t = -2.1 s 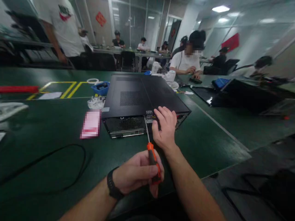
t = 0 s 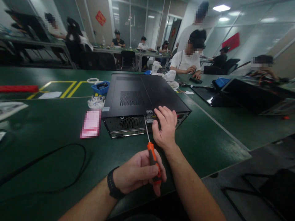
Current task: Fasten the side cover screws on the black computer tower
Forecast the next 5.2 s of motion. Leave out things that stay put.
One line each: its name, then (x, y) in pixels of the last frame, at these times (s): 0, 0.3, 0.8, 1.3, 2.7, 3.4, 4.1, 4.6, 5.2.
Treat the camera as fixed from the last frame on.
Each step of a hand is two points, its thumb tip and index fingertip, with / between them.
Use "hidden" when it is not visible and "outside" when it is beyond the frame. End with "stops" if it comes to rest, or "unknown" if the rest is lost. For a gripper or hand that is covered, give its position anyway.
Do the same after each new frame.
left hand: (157, 168)/(161, 167) (157, 174)/(164, 166) (157, 171)/(166, 164) (155, 168)/(161, 165) (156, 169)/(164, 168) (155, 174)/(163, 168) (153, 175)/(160, 169) (156, 173)/(161, 167) (155, 173)/(161, 169)

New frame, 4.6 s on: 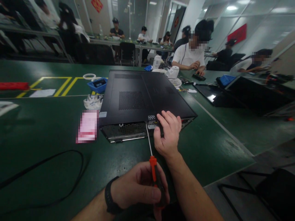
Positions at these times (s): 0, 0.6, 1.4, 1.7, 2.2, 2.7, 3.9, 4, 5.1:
left hand: (159, 197)/(164, 185) (158, 196)/(164, 186) (157, 193)/(164, 184) (158, 192)/(164, 184) (157, 192)/(164, 184) (157, 193)/(165, 185) (158, 192)/(165, 184) (158, 190)/(161, 185) (160, 193)/(165, 188)
right hand: (157, 127)/(157, 115) (157, 127)/(157, 115) (156, 127)/(157, 116) (157, 127)/(157, 115) (165, 116)/(158, 116) (161, 123)/(159, 115) stops

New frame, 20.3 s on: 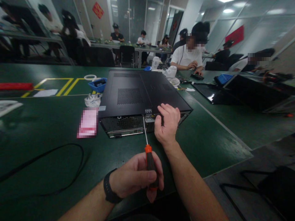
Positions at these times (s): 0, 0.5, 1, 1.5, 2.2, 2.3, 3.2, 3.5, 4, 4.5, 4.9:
left hand: (153, 175)/(160, 173) (152, 174)/(159, 171) (153, 175)/(158, 173) (153, 176)/(158, 174) (152, 175)/(159, 171) (153, 178)/(161, 171) (154, 178)/(158, 174) (154, 178)/(161, 173) (153, 180)/(162, 172) (153, 183)/(163, 172) (154, 178)/(158, 175)

